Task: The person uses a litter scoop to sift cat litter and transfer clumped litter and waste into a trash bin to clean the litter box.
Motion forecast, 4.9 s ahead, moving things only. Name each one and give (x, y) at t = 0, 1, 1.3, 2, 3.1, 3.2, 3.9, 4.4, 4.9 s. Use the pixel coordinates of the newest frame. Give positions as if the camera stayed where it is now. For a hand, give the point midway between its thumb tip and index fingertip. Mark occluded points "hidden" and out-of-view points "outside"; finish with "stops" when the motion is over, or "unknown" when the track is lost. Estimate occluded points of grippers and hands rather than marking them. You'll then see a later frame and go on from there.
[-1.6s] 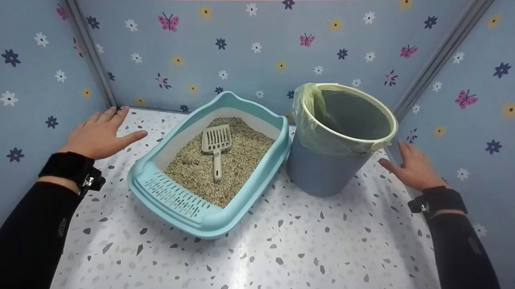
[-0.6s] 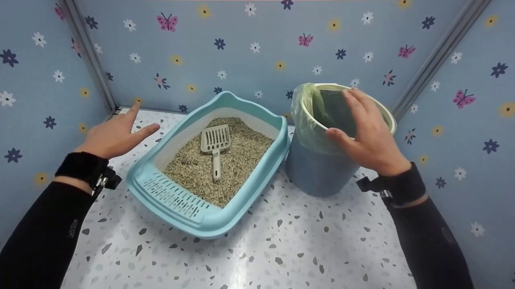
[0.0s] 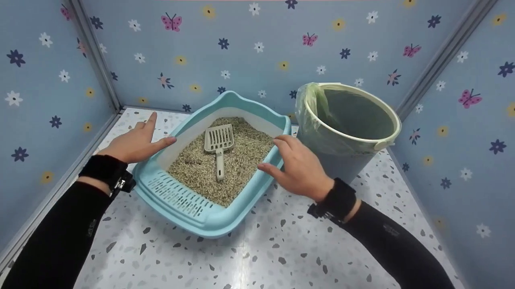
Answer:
light blue litter box: (215, 164) (216, 164) (218, 164) (223, 165) (229, 165) (230, 165) (237, 167) stops
left hand: (159, 122) (164, 137) (164, 139) (169, 158) (174, 172) (175, 174) (179, 182) (181, 175) (185, 161)
right hand: (261, 150) (258, 161) (262, 159) (271, 155) (270, 168) (272, 168) (278, 166) (279, 167) (274, 172)

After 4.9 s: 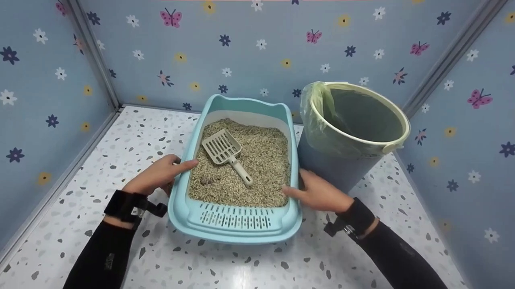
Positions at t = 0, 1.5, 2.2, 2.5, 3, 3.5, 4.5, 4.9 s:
beige slotted litter scoop: (226, 153) (227, 151) (226, 152) (227, 153) (232, 161) (248, 177) (241, 187) (236, 189)
right hand: (277, 175) (234, 169) (238, 163) (239, 159) (249, 161) (267, 163) (254, 178) (245, 185)

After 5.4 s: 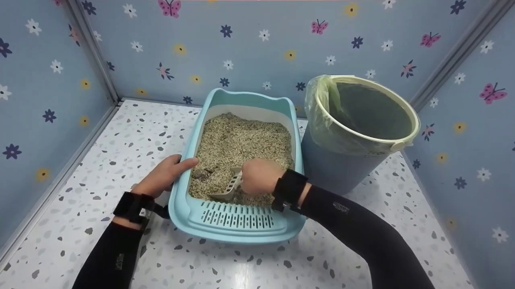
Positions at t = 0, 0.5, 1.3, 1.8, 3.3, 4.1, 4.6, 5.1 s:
beige slotted litter scoop: (231, 185) (226, 179) (221, 176) (219, 174) (218, 163) (227, 141) (230, 136) (238, 129)
gray-brown litter clumps: (204, 173) (204, 171) (206, 171) (207, 170) (212, 162) (223, 139) (227, 135) (235, 128)
right hand: (246, 180) (236, 177) (231, 172) (233, 174) (233, 170) (235, 154) (240, 147) (253, 144)

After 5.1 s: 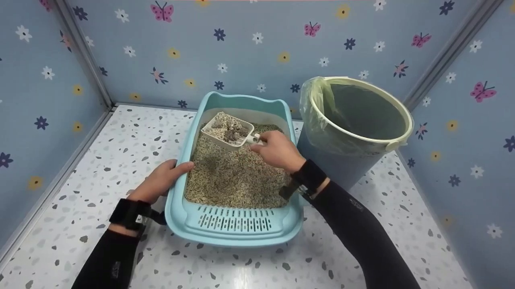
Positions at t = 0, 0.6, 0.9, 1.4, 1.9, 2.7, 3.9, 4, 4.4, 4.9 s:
beige slotted litter scoop: (233, 132) (252, 150) (257, 153) (263, 156) (260, 156) (271, 162) (261, 164) (260, 164) (264, 161) (267, 169)
gray-brown litter clumps: (230, 132) (248, 150) (254, 152) (256, 155) (254, 156) (265, 162) (255, 164) (255, 165) (258, 161) (262, 170)
right hand: (248, 147) (272, 161) (276, 164) (281, 160) (280, 161) (288, 164) (282, 168) (283, 167) (284, 165) (285, 171)

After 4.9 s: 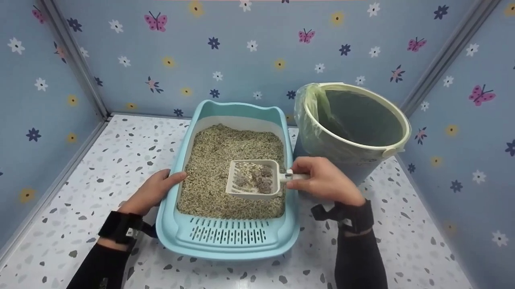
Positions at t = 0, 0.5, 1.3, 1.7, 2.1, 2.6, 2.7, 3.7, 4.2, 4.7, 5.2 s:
beige slotted litter scoop: (262, 178) (267, 180) (247, 179) (265, 178) (263, 174) (264, 181) (270, 179) (262, 180) (238, 174) (239, 175) (264, 184)
gray-brown litter clumps: (256, 180) (261, 182) (243, 181) (259, 181) (257, 175) (258, 183) (264, 181) (258, 182) (234, 176) (235, 177) (261, 187)
right hand: (280, 180) (284, 181) (271, 180) (283, 179) (281, 177) (283, 181) (286, 180) (279, 180) (261, 179) (264, 179) (282, 185)

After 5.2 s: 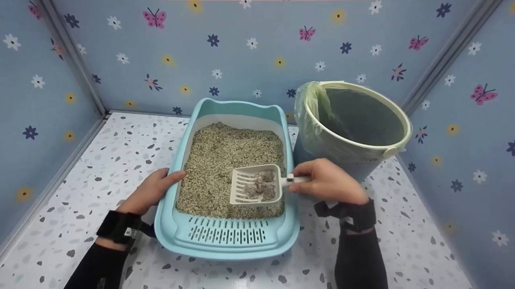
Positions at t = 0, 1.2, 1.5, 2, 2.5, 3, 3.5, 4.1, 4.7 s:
beige slotted litter scoop: (264, 184) (247, 188) (262, 177) (238, 182) (247, 164) (290, 127) (338, 103) (355, 101) (345, 109)
gray-brown litter clumps: (261, 186) (242, 190) (255, 178) (232, 184) (244, 165) (285, 128) (334, 103) (351, 101) (334, 120)
right hand: (282, 185) (270, 186) (279, 179) (260, 184) (269, 173) (313, 141) (353, 119) (367, 113) (362, 117)

